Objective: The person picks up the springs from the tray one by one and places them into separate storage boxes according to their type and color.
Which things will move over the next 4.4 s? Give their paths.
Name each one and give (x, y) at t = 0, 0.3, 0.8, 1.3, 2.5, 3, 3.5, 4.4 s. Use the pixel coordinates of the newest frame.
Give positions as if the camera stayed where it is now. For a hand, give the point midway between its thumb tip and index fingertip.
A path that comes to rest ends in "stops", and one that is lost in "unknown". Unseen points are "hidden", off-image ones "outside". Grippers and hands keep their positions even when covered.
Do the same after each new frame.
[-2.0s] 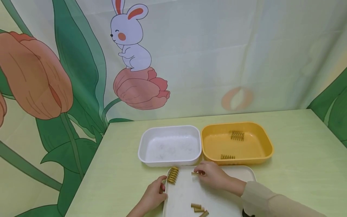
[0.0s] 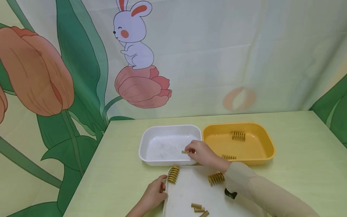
small gold spring: (186, 152) (184, 150) (182, 149) (179, 149) (174, 150) (175, 152) (175, 152) (176, 159)
right hand: (181, 148) (180, 146) (178, 145) (175, 145) stops

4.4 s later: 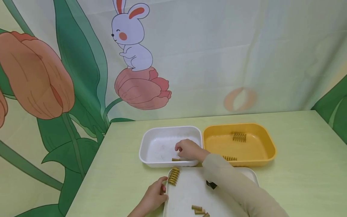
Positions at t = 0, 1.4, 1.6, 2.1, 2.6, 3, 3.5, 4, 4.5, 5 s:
right hand: (173, 148) (174, 153) (174, 154) (173, 159) (172, 165) (171, 168) (170, 172) stops

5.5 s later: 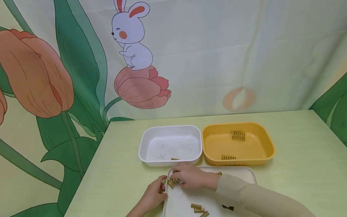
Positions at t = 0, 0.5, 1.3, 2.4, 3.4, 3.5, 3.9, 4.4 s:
large gold spring: (173, 182) (175, 182) (175, 181) (179, 181) (181, 180) (181, 180) (182, 179) (184, 178)
right hand: (171, 173) (172, 172) (173, 172) (177, 172) (178, 170) (179, 170) (180, 169) (181, 169)

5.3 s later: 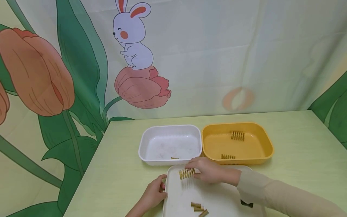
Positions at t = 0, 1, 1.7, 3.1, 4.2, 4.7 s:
large gold spring: (187, 174) (193, 167) (198, 163) (205, 155) (208, 154) (210, 152)
right hand: (183, 165) (188, 159) (193, 156) (199, 151) (203, 149) (203, 147)

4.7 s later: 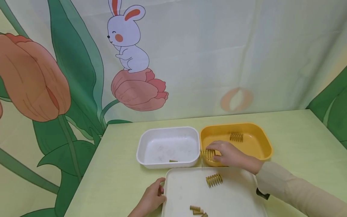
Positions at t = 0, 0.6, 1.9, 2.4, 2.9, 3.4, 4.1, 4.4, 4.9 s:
large gold spring: (208, 154) (210, 152) (212, 148) (213, 147) (213, 147) (214, 148) stops
right hand: (201, 148) (203, 147) (206, 143) stops

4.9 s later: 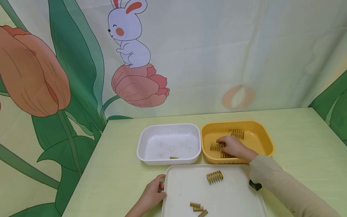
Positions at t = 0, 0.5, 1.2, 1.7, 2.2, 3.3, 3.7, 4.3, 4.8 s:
large gold spring: (217, 146) (217, 144) (218, 134) stops
right hand: (210, 142) (211, 140) (211, 140) (208, 143) (207, 148) (207, 162) (208, 167) stops

